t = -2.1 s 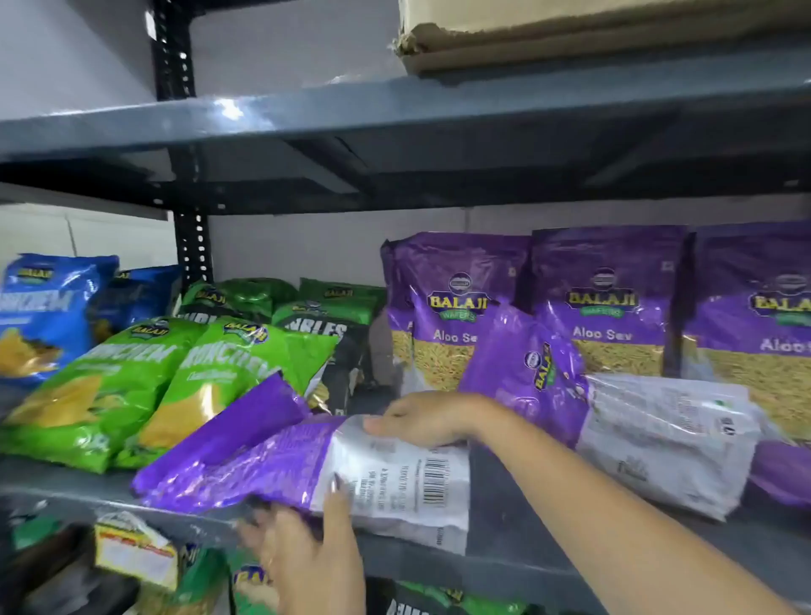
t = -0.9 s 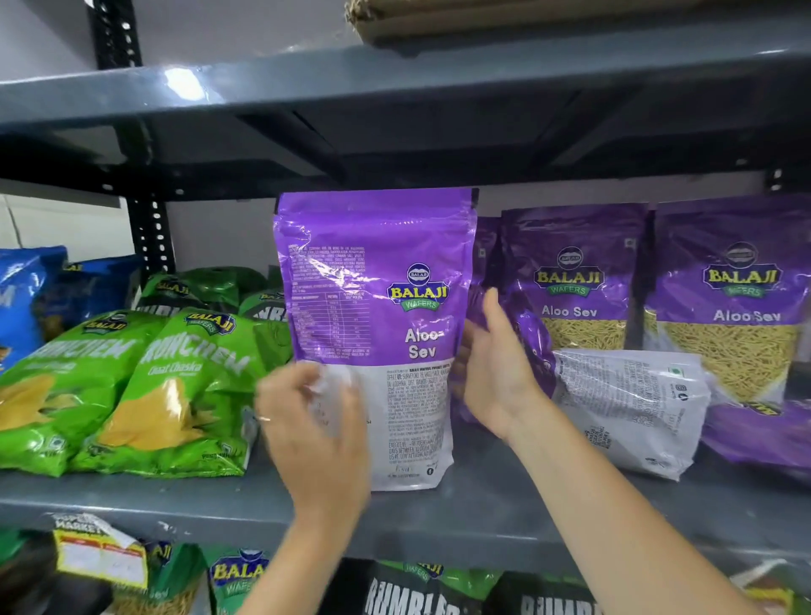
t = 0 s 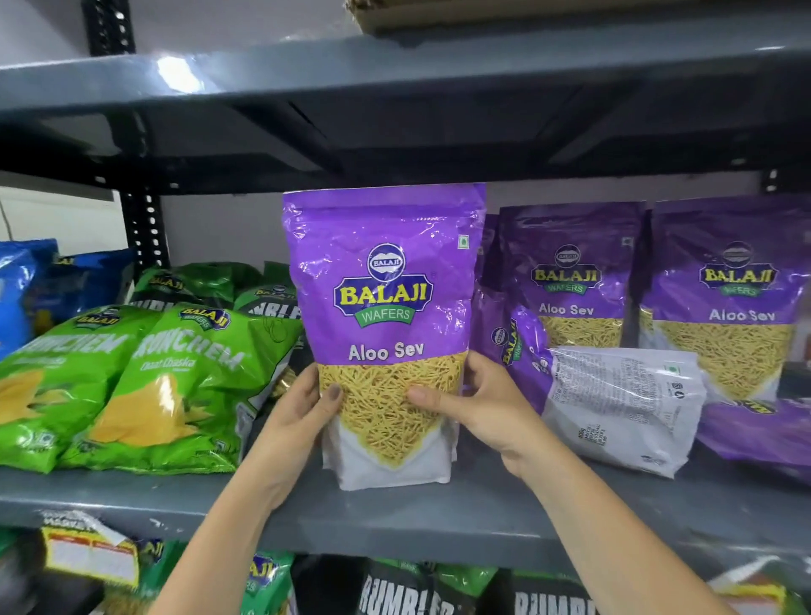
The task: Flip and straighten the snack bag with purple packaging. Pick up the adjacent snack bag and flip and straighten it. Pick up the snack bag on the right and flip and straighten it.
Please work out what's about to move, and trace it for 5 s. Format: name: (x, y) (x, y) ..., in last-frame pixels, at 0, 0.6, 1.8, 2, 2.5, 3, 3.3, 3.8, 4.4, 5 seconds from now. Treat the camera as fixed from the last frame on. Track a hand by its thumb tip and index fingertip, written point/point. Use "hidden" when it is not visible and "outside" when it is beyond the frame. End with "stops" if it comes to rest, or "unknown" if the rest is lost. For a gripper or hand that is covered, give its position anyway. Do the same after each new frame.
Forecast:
purple Aloo Sev snack bag: (385, 332) (366, 337) stops
purple Aloo Sev snack bag: (583, 391) (569, 384) (613, 325) (625, 329) (597, 336) stops
purple Aloo Sev snack bag: (760, 431) (760, 431) (760, 431) (760, 431) (760, 431) (760, 431) (760, 431) outside outside outside
left hand: (348, 389)/(351, 360) (526, 427)/(529, 403) (644, 345)/(532, 301) (605, 362)/(583, 329) (580, 370)/(569, 347) (570, 381)/(531, 360) (728, 491)/(769, 439) outside outside outside/(806, 286)
right hand: (409, 401)/(424, 367) (520, 332)/(560, 330) (732, 283)/(642, 306) (774, 284)/(670, 316) (681, 322)/(687, 300) (684, 332)/(672, 341) outside outside outside outside

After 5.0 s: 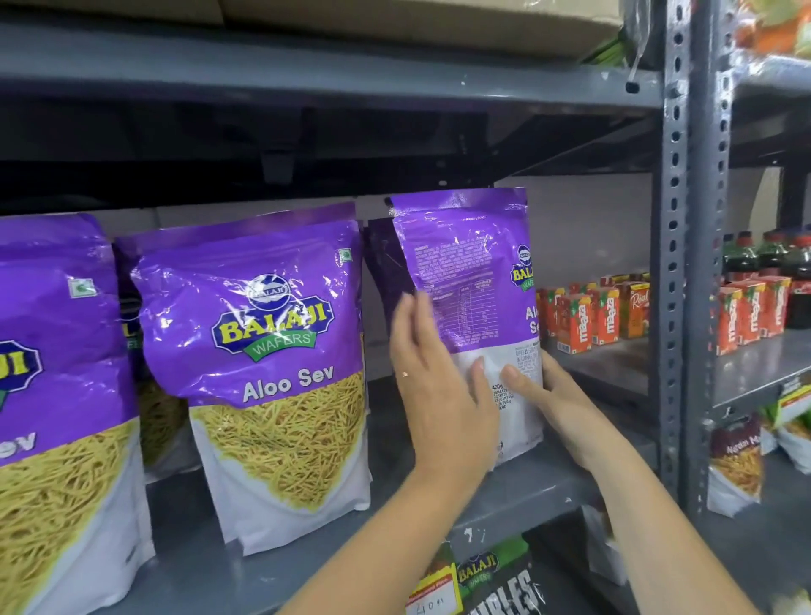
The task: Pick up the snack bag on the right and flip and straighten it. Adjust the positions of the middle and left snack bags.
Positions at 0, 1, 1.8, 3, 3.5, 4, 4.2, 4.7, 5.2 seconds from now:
purple Aloo Sev snack bag: (53, 418) (53, 418) (53, 418) (53, 418) (53, 418) (64, 415) (85, 406) (109, 398) (36, 409)
purple Aloo Sev snack bag: (266, 378) (266, 378) (266, 378) (316, 358) (328, 353) (308, 357) stops
left hand: (479, 360)/(431, 295) (482, 364)/(427, 316) (495, 378)/(423, 316) (320, 450)/(233, 395) (264, 460)/(175, 380) outside outside (62, 482)/outside (14, 472)/outside
right hand: (498, 370)/(495, 349) (513, 378)/(503, 340) (529, 336)/(509, 336) (321, 444)/(362, 347) (329, 457)/(405, 333) outside/(68, 411) (7, 554)/(105, 412) (96, 515)/(155, 400) (105, 450)/(212, 354)

